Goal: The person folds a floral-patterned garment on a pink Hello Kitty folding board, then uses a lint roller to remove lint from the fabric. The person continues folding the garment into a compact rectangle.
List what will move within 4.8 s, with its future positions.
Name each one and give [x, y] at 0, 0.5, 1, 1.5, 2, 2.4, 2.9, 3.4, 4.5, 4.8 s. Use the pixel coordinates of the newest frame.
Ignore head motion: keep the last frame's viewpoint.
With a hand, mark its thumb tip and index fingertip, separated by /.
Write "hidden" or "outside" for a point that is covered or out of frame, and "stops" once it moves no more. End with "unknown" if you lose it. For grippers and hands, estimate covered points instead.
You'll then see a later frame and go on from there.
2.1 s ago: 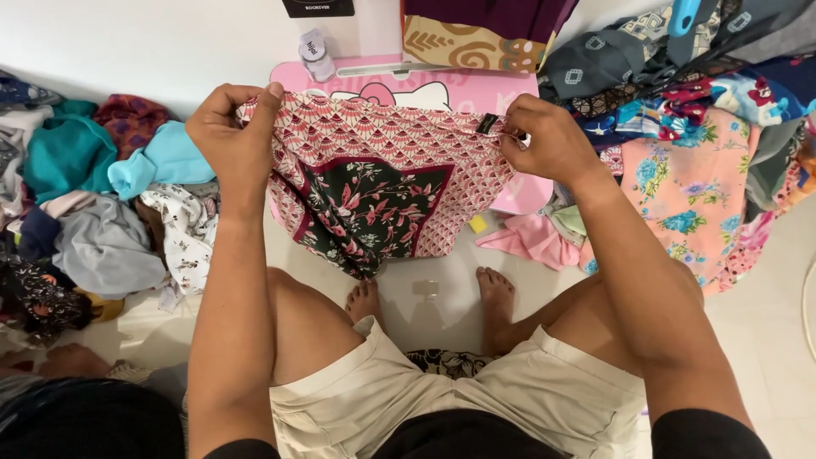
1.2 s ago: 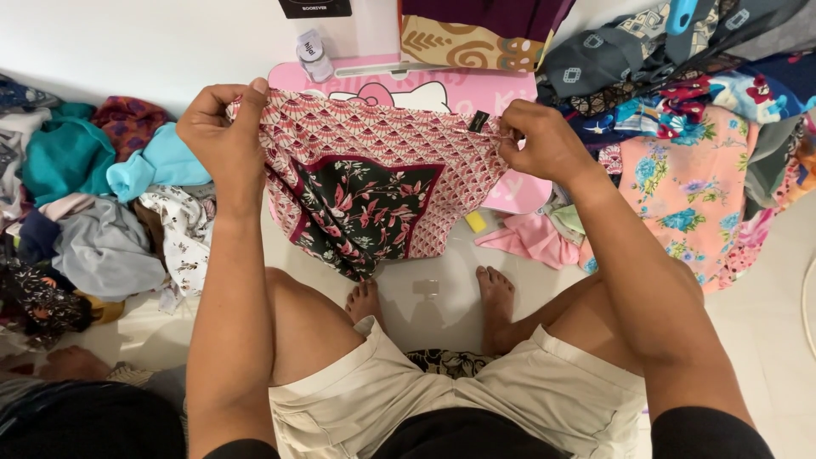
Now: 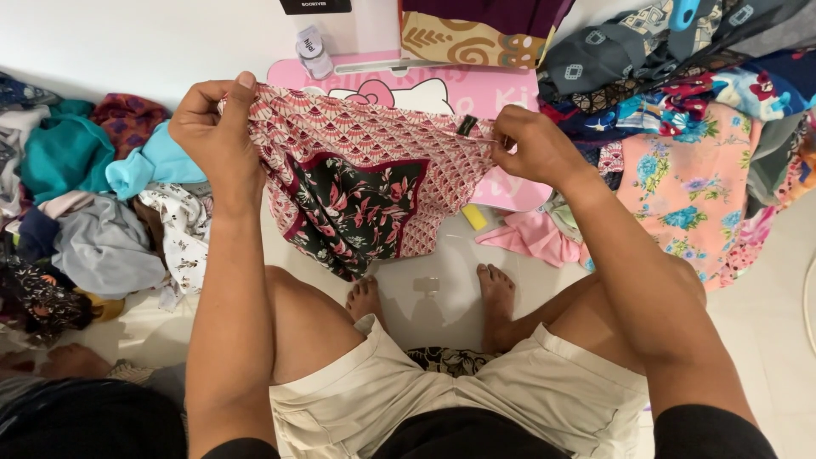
pink and dark green floral scarf: [361, 175] [364, 176] [366, 176] [367, 175] [387, 173] [420, 187] [430, 187] [425, 172] [421, 209] [422, 212]
left hand: [246, 74]/[246, 93] [248, 75]/[246, 93] [245, 75]/[243, 93] [232, 75]/[233, 95] [233, 81]/[234, 98] [275, 118]/[270, 126] [311, 113]/[309, 120] [334, 80]/[312, 107] [428, 130]/[435, 100] [452, 150]/[453, 139]
right hand: [497, 144]/[502, 147] [510, 144]/[493, 136] [515, 138]/[507, 136] [512, 142]/[525, 144] [548, 116]/[561, 113] [638, 141]/[641, 133] [643, 115]/[642, 110] [570, 54]/[574, 50] [437, 137]/[441, 137] [461, 145]/[459, 138]

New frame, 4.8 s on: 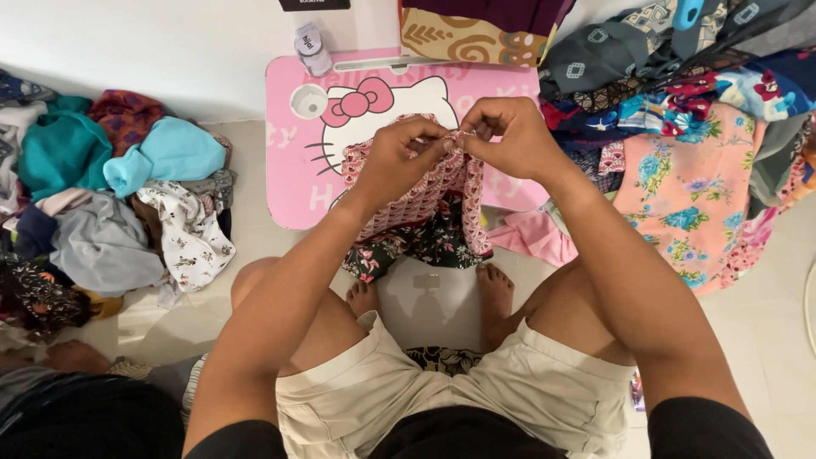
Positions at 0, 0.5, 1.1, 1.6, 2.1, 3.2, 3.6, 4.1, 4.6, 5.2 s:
pink and dark green floral scarf: [421, 208] [423, 208] [419, 208] [419, 209] [417, 209] [419, 208] [419, 209] [418, 209] [466, 173] [466, 179]
left hand: [450, 146]/[452, 134] [449, 145]/[453, 139] [447, 141]/[456, 133] [447, 140]/[448, 133] [443, 138]/[446, 132] [444, 137]/[444, 125] [449, 144]/[449, 131] [452, 166]/[454, 153] [382, 210]/[357, 194] [313, 152]/[293, 172]
right hand: [460, 141]/[458, 133] [470, 141]/[461, 119] [460, 146]/[455, 138] [453, 148]/[455, 139] [442, 154]/[454, 138] [454, 151]/[452, 131] [451, 146]/[452, 136] [465, 153]/[465, 141] [612, 82]/[629, 77] [639, 79]/[656, 82]

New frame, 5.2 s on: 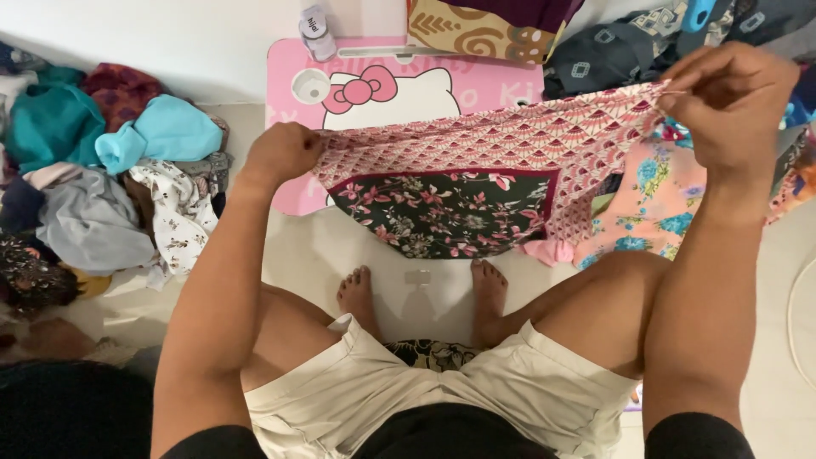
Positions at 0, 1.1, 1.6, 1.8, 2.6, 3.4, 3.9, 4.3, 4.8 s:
pink and dark green floral scarf: [478, 176] [432, 165] [427, 165] [428, 161] [411, 172] [435, 170] [436, 174] [445, 170] [445, 173]
left hand: [322, 141]/[301, 160] [240, 106]/[241, 103] [231, 104]/[230, 100] [233, 108]/[230, 97] [225, 95]/[223, 91] [236, 127]/[242, 131] [244, 127]/[251, 115] [223, 122]/[230, 112] [237, 125]/[240, 116]
right hand: [658, 85]/[675, 89] [633, 92]/[634, 92] [638, 85]/[637, 91] [645, 75]/[641, 75] [607, 116]/[600, 118] [654, 89]/[645, 90] [642, 95]/[638, 95] [669, 108]/[681, 105] [671, 105]/[681, 103]

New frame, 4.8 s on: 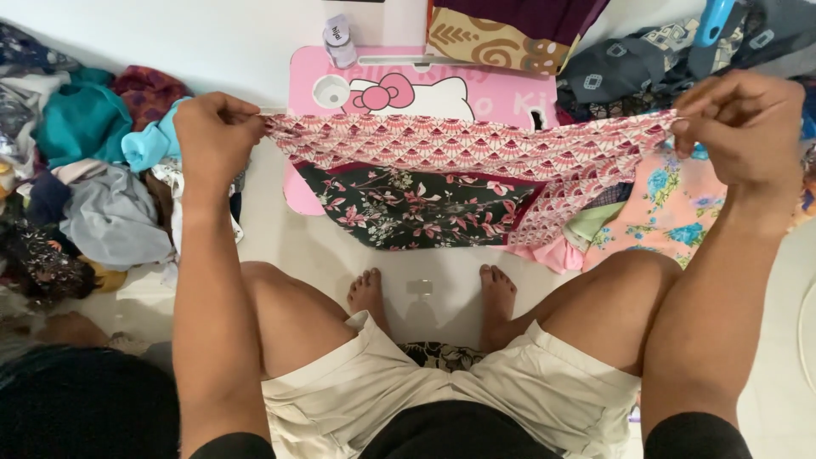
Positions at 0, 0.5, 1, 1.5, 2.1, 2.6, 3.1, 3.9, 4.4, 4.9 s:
pink and dark green floral scarf: [453, 176] [460, 167] [474, 162] [443, 149] [435, 161] [428, 158] [426, 145] [427, 134] [435, 152] [434, 175]
left hand: [252, 125]/[256, 116] [250, 120]/[260, 117] [268, 135]/[284, 131] [192, 94]/[182, 102] [128, 98]/[98, 62] [185, 89]/[185, 96] [128, 65]/[131, 56] [287, 39]/[286, 44] [280, 86]/[278, 93] [311, 202]/[318, 186]
right hand: [675, 114]/[686, 113] [691, 78]/[683, 85] [725, 71]/[722, 63] [758, 54]/[745, 50] [793, 98]/[785, 88] [692, 92]/[707, 98] [767, 161]/[737, 107] [574, 49]/[586, 53] [609, 86]/[618, 89] [566, 199]/[560, 185]

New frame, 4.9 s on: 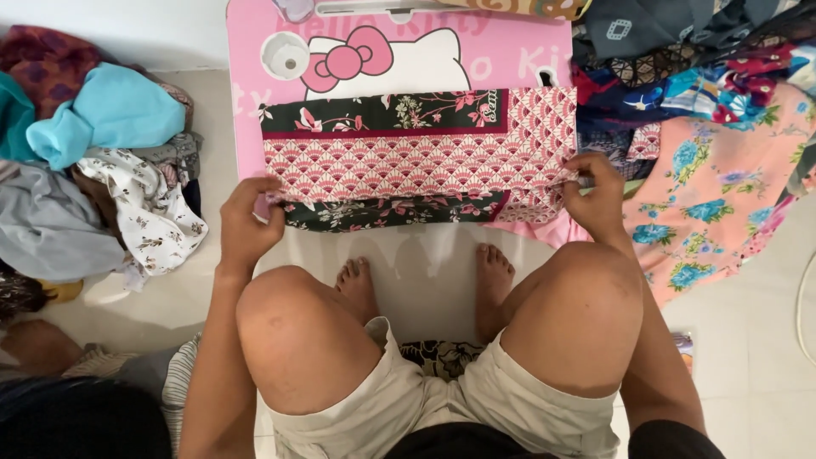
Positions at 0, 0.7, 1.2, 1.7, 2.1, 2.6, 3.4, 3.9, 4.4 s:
pink and dark green floral scarf: [418, 156] [413, 165] [410, 146] [410, 130] [410, 123] [406, 112] [414, 104] [411, 111] [402, 122]
left hand: [274, 205]/[279, 187] [316, 138]/[298, 97] [296, 109]/[255, 74] [305, 223]/[233, 210] [304, 226]/[281, 203] [269, 142]/[266, 144] [283, 159]/[264, 157] [272, 174]/[275, 176] [261, 215]/[255, 183]
right hand: [572, 181]/[566, 167] [509, 129]/[527, 88] [514, 105]/[538, 57] [559, 187]/[599, 176] [550, 188]/[577, 181] [563, 122]/[561, 115] [568, 145]/[567, 148] [561, 180]/[560, 165] [545, 180]/[541, 182]

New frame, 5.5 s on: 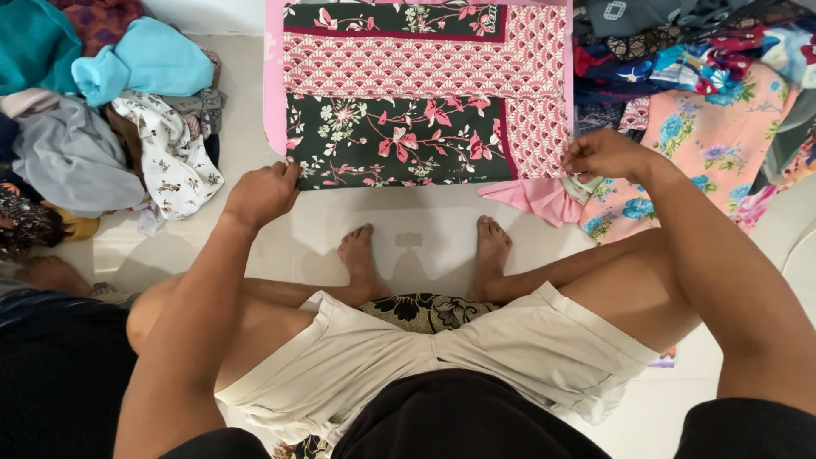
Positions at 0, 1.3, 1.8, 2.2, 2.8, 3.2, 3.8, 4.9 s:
pink and dark green floral scarf: [427, 94] [418, 85] [425, 70] [427, 73] [431, 80] [428, 84] [435, 100] [441, 96]
left hand: [293, 187]/[290, 172] [337, 75]/[300, 35] [368, 119]/[340, 77] [325, 133]/[286, 94] [310, 178]/[321, 143] [305, 119]/[304, 85] [307, 82]/[296, 91] [299, 40]/[289, 25]
right hand: [564, 170]/[564, 162] [498, 56]/[532, 24] [465, 116]/[491, 79] [513, 143]/[552, 97] [543, 171]/[537, 135] [556, 139]/[555, 111] [523, 100]/[517, 80] [415, 79]/[392, 48]

